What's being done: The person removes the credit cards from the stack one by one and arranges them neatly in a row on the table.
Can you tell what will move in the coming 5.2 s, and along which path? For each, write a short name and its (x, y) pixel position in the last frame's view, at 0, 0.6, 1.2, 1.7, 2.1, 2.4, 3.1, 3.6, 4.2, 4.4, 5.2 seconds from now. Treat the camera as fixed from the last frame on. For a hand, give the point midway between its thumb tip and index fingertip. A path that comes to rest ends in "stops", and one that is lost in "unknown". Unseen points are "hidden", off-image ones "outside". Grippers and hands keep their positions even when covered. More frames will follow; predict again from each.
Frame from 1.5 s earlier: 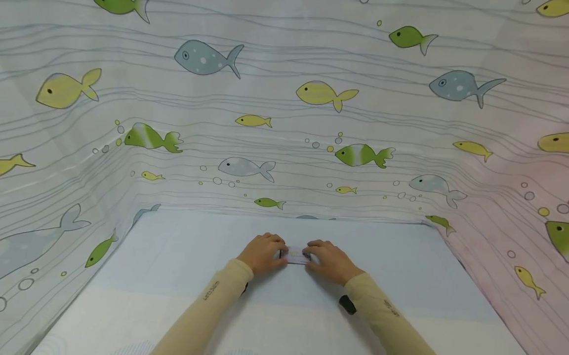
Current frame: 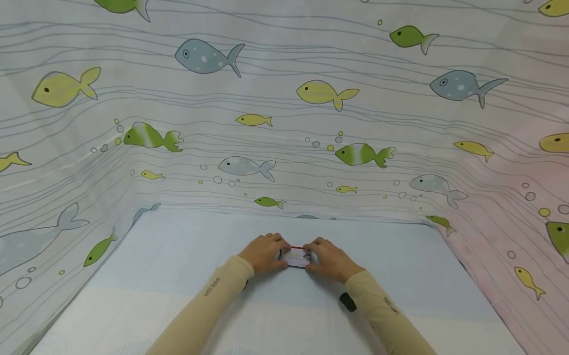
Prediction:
pale lavender card: (296, 256) (294, 261) (274, 274) (237, 282) (216, 285) (201, 287) (193, 285) stops
left hand: (283, 258) (279, 259) (257, 275) (222, 283) (202, 286) (187, 287) (177, 288) (177, 289) (189, 282) (199, 276) (243, 266)
right hand: (299, 259) (295, 267) (275, 279) (240, 287) (219, 290) (203, 291) (194, 289) (195, 289) (213, 281) (222, 275) (279, 256)

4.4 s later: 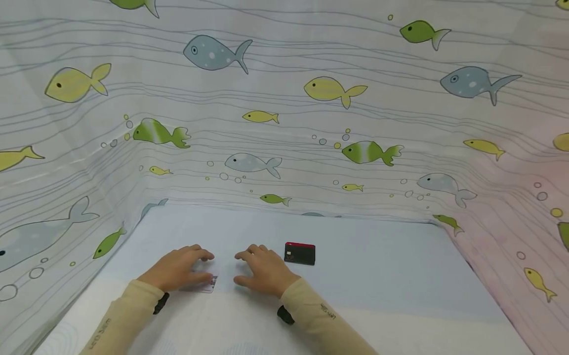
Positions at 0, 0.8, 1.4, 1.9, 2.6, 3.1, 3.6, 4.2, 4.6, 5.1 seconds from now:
left hand: (206, 271) (249, 262) (279, 256) (284, 255) stops
right hand: (229, 271) (284, 253) (304, 257) (303, 257) (303, 257) (303, 258) (303, 257) (302, 258) (304, 259) (301, 263)

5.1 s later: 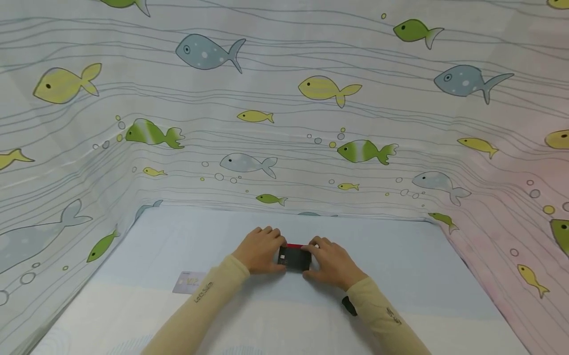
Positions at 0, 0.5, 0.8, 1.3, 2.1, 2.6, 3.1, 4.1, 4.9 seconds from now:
black card: (294, 258) (286, 263) (279, 268) (259, 274) (234, 285) (232, 285) (233, 287) (240, 288) (240, 288)
left hand: (279, 258) (271, 264) (264, 268) (243, 274) (219, 285) (217, 287) (217, 287) (231, 275) (267, 260)
right hand: (297, 263) (289, 269) (282, 272) (263, 278) (239, 288) (236, 289) (236, 289) (253, 279) (302, 266)

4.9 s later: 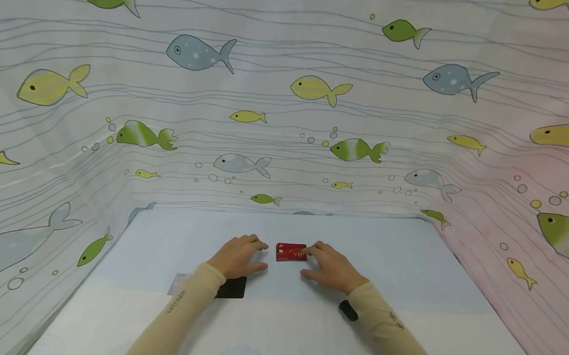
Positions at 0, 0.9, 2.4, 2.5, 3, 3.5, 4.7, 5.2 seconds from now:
red VIP card: (292, 251) (291, 251) (292, 252) (291, 252) (291, 252) (287, 256) (268, 287) (267, 287)
left hand: (262, 260) (278, 253) (278, 254) (277, 254) (278, 253) (271, 259) (252, 289) (251, 289)
right hand: (297, 265) (300, 256) (297, 256) (296, 255) (296, 255) (291, 261) (273, 291) (272, 291)

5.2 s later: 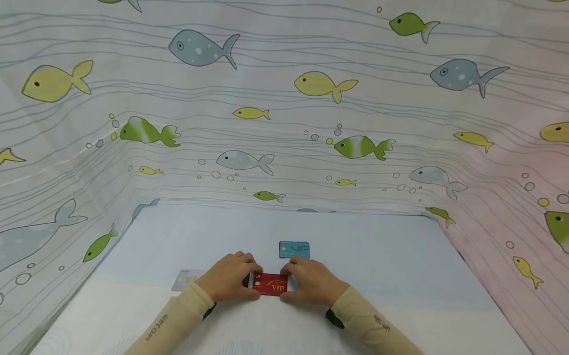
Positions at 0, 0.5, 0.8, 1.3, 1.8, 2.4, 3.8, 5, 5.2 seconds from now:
blue VIP card: (294, 249) (294, 249) (294, 249) (294, 249) (294, 249) (294, 249) (295, 250) (308, 271) (309, 278)
left hand: (255, 286) (255, 287) (255, 283) (266, 262) (281, 251) (282, 251) (283, 250) (294, 273) (294, 279)
right hand: (276, 289) (276, 290) (281, 285) (295, 272) (309, 262) (302, 252) (301, 252) (315, 276) (316, 282)

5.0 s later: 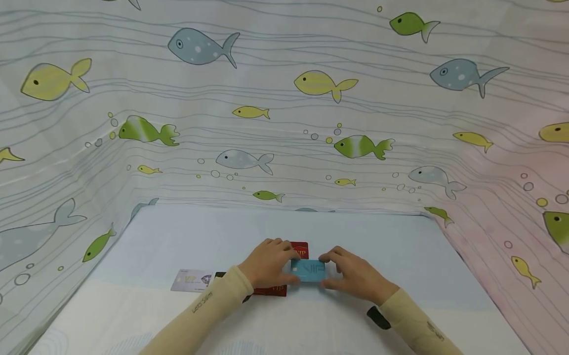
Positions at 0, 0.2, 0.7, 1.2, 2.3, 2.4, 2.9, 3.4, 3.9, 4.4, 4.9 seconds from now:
blue VIP card: (308, 270) (309, 277) (307, 286) stops
left hand: (294, 272) (294, 279) (293, 288) (293, 289) (284, 270) (283, 266) (280, 249) stops
right hand: (315, 276) (316, 282) (313, 291) (314, 291) (320, 285) (322, 285) (323, 271) (309, 256) (299, 252) stops

